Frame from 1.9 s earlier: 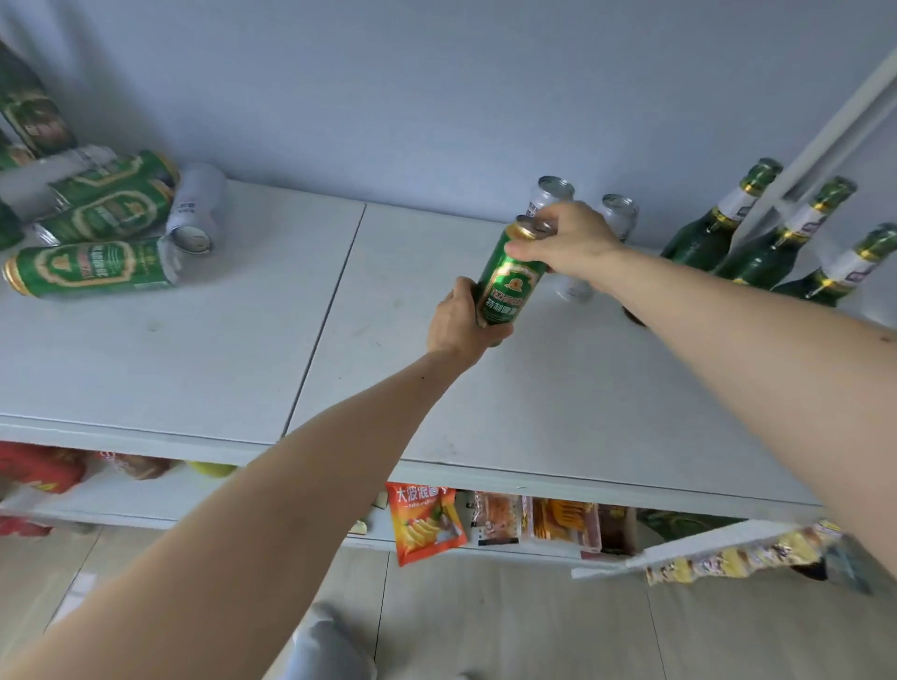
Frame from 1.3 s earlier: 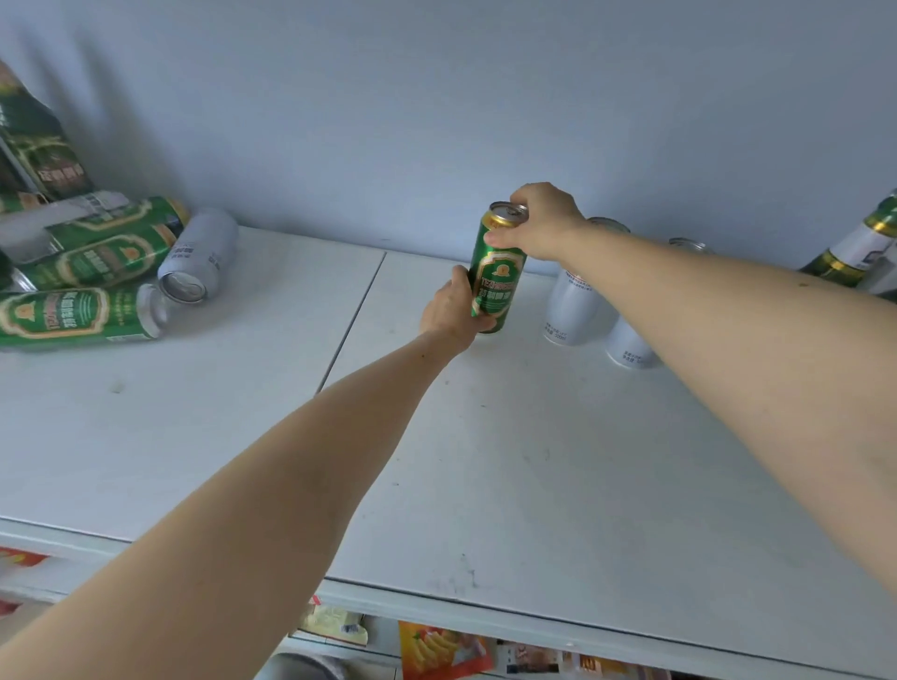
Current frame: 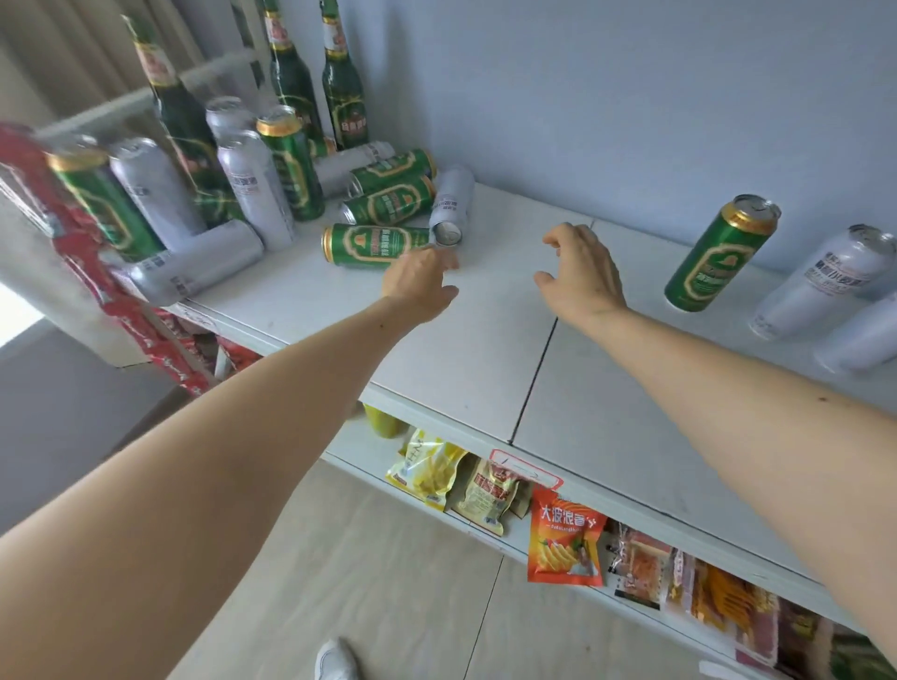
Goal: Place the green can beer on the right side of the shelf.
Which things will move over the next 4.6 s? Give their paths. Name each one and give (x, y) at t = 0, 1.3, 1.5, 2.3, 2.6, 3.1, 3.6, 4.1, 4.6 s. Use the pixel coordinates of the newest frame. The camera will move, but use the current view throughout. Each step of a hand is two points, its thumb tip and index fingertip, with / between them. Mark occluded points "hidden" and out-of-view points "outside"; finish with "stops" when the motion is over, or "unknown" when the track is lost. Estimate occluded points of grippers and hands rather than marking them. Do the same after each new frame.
green beer can: (376, 245) (379, 246) (387, 232) (455, 234) (465, 236) (600, 266) (650, 231) (643, 232) (641, 229)
left hand: (453, 282)/(453, 259) (356, 254)/(336, 224) (370, 242)/(347, 195) (454, 274)/(443, 231) (468, 277)/(450, 247) (589, 306)/(574, 268) (637, 271)/(619, 244) (631, 269)/(611, 247) (583, 252)/(563, 229)
right hand: (544, 270)/(550, 238) (405, 276)/(418, 236) (400, 274)/(423, 232) (435, 214)/(476, 186) (440, 215)/(476, 193) (588, 237)/(624, 228) (642, 207)/(666, 201) (637, 207)/(658, 171) (608, 196)/(641, 145)

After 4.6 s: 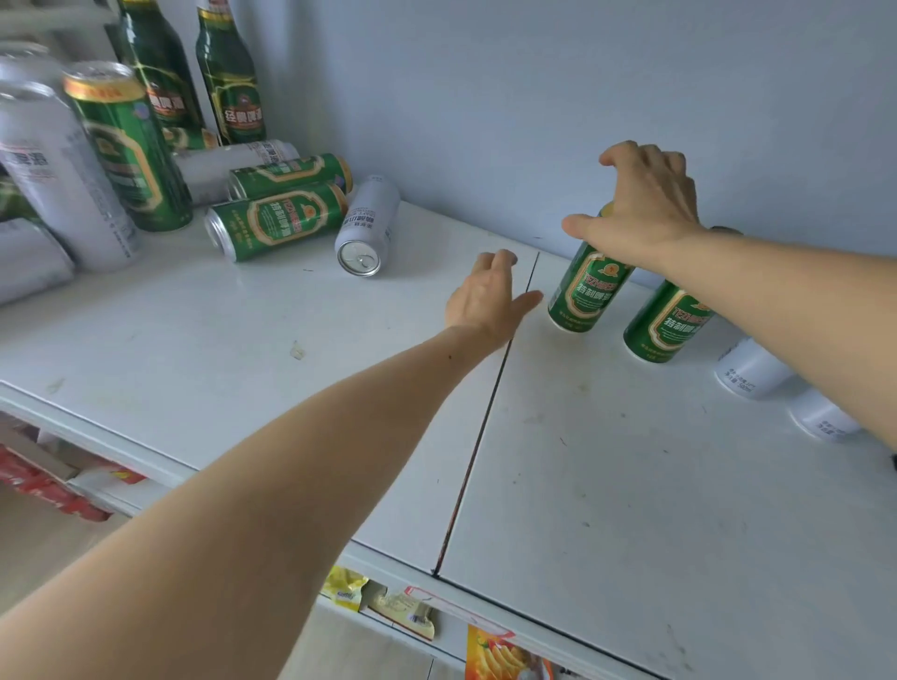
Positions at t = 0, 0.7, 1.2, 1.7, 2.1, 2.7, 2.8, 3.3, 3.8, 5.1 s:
white beer can: (367, 226) (367, 226) (368, 215) (401, 212) (453, 243) (721, 357) (779, 383) outside outside outside
left hand: (535, 287)/(509, 257) (336, 289)/(306, 238) (317, 283)/(294, 235) (362, 265)/(347, 189) (425, 294)/(415, 242) (694, 433)/(647, 355) (747, 461)/(699, 386) (887, 514)/(847, 452) outside/(868, 447) (615, 427)/(613, 380)
right hand: (567, 216)/(605, 156) (351, 247)/(402, 225) (338, 239)/(385, 243) (404, 191)/(430, 176) (445, 187)/(473, 172) (763, 312)/(763, 296) (831, 344)/(828, 317) outside outside (728, 372)/(710, 340)

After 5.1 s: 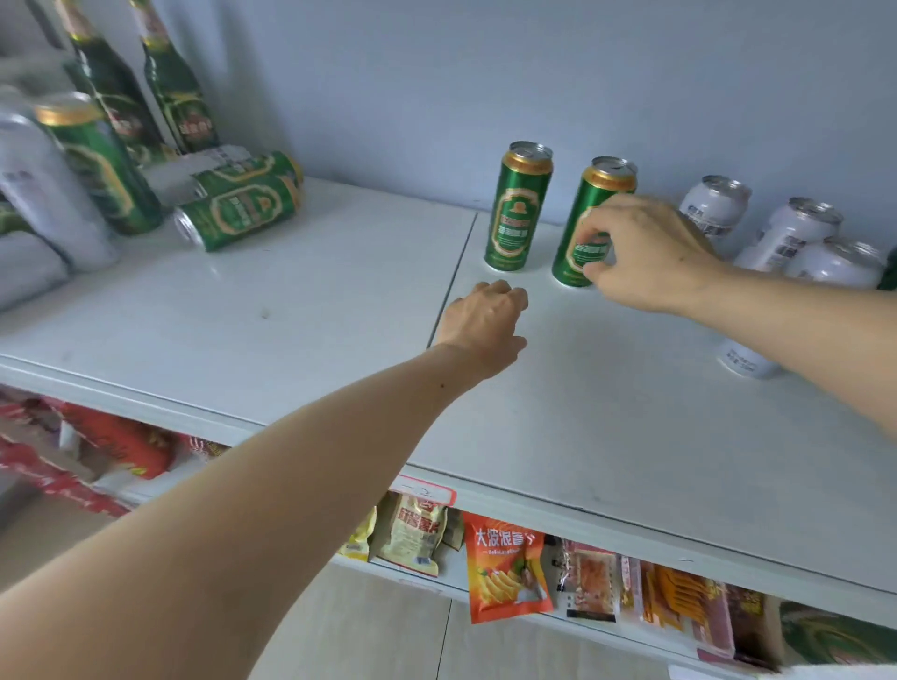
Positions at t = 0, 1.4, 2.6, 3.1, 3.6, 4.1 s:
green beer can: (238, 212) (255, 210) (463, 239) (595, 256) (608, 251) (603, 254)
left hand: (526, 330)/(523, 295) (225, 239)/(179, 183) (443, 313)/(419, 267) (584, 325)/(551, 291) (598, 314)/(564, 283) (590, 312)/(560, 280)
right hand: (594, 263)/(580, 241) (270, 184)/(287, 196) (453, 187)/(485, 179) (583, 218)/(600, 199) (591, 225)/(611, 206) (588, 223)/(615, 187)

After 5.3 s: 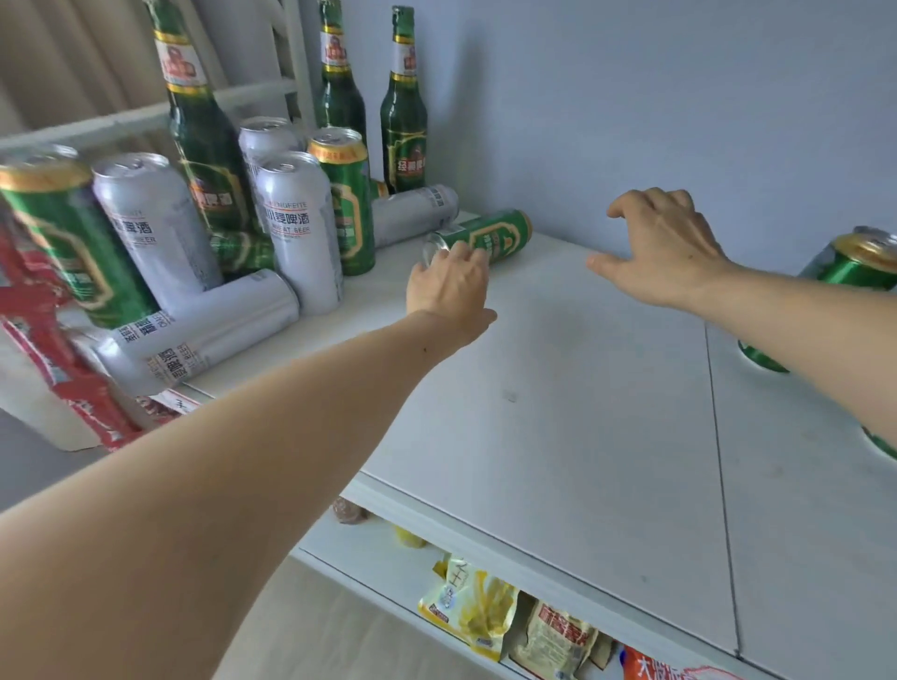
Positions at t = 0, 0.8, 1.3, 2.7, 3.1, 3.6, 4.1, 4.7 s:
green beer can: (484, 237) (488, 238) (526, 237) (878, 354) (877, 356) (859, 370) stops
left hand: (495, 306)/(476, 262) (473, 265)/(443, 240) (510, 280)/(476, 253) (847, 415)/(792, 373) (844, 417)/(795, 370) (712, 376)/(722, 345) (477, 361)/(483, 332) (132, 387)/(106, 312)
right hand: (588, 252)/(613, 205) (513, 217)/(517, 236) (547, 186)/(569, 188) (867, 315)/outside (880, 323)/outside (861, 324)/outside (614, 312)/(629, 236) (246, 351)/(243, 272)

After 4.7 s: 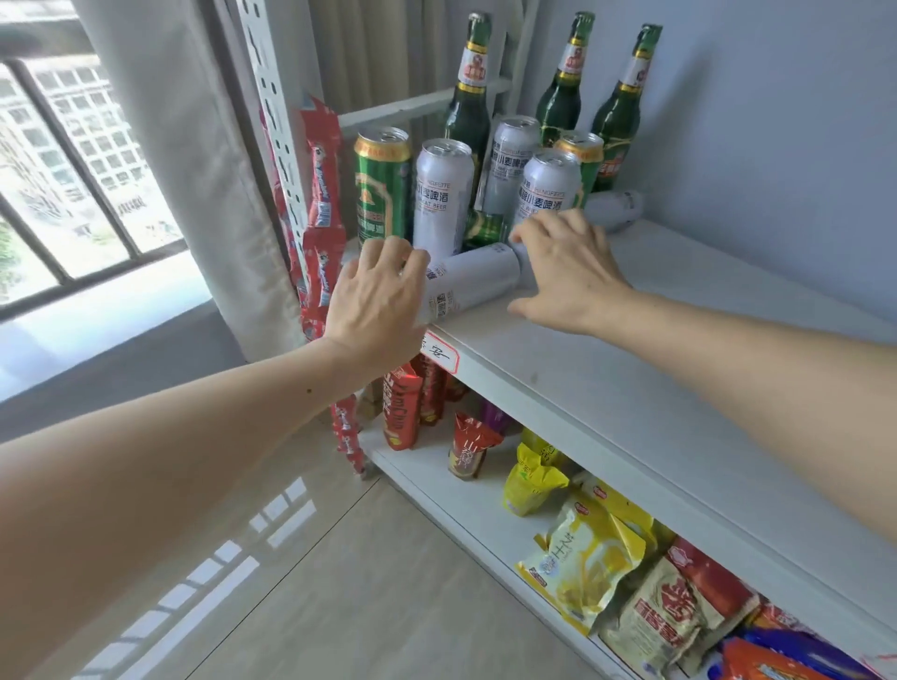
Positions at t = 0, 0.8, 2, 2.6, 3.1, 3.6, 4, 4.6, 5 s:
white beer can: (467, 280) (438, 291) (678, 291) outside outside outside outside outside outside
left hand: (424, 317)/(421, 258) (432, 316)/(408, 258) (674, 367)/(626, 316) outside outside outside outside outside outside
right hand: (509, 306)/(517, 244) (445, 325)/(432, 266) (699, 273)/(720, 259) outside outside outside outside outside outside

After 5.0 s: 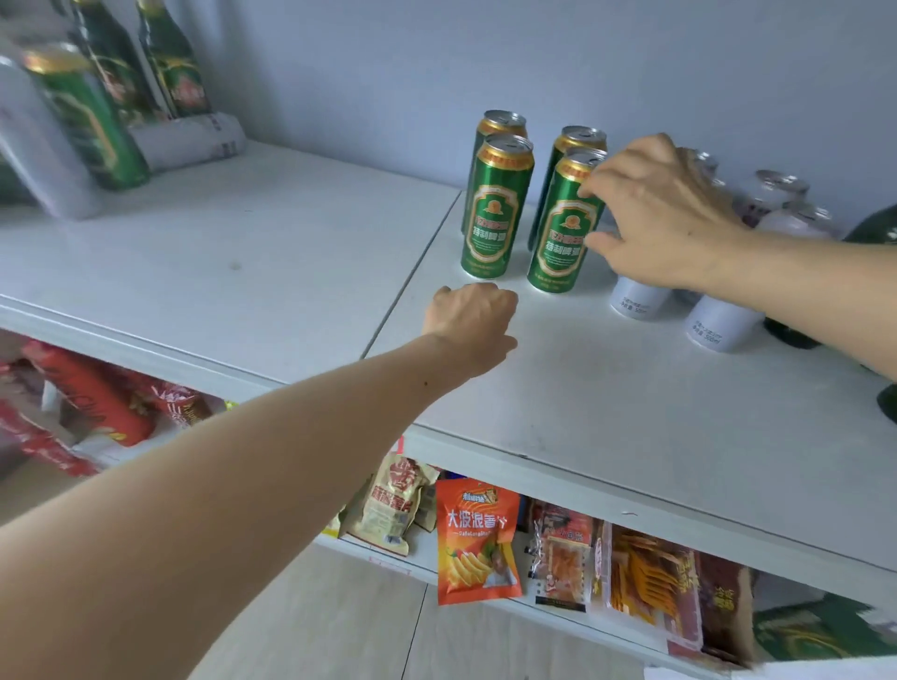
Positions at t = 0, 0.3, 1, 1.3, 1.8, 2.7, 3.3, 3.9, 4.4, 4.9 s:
white beer can: (39, 144) (39, 144) (39, 144) (38, 136) (70, 139) (370, 180) (646, 286) (695, 278) (680, 274) (682, 279)
left hand: (514, 327)/(503, 306) (329, 297)/(323, 281) outside (21, 202)/outside (62, 188)/(23, 167) (336, 259)/(306, 215) (622, 379)/(579, 325) (672, 351)/(628, 309) stops
right hand: (590, 233)/(591, 187) (396, 241)/(392, 196) outside outside outside (265, 117)/(321, 81) (613, 250)/(647, 201) (691, 261)/(701, 201) (689, 258)/(684, 192) (686, 262)/(695, 202)

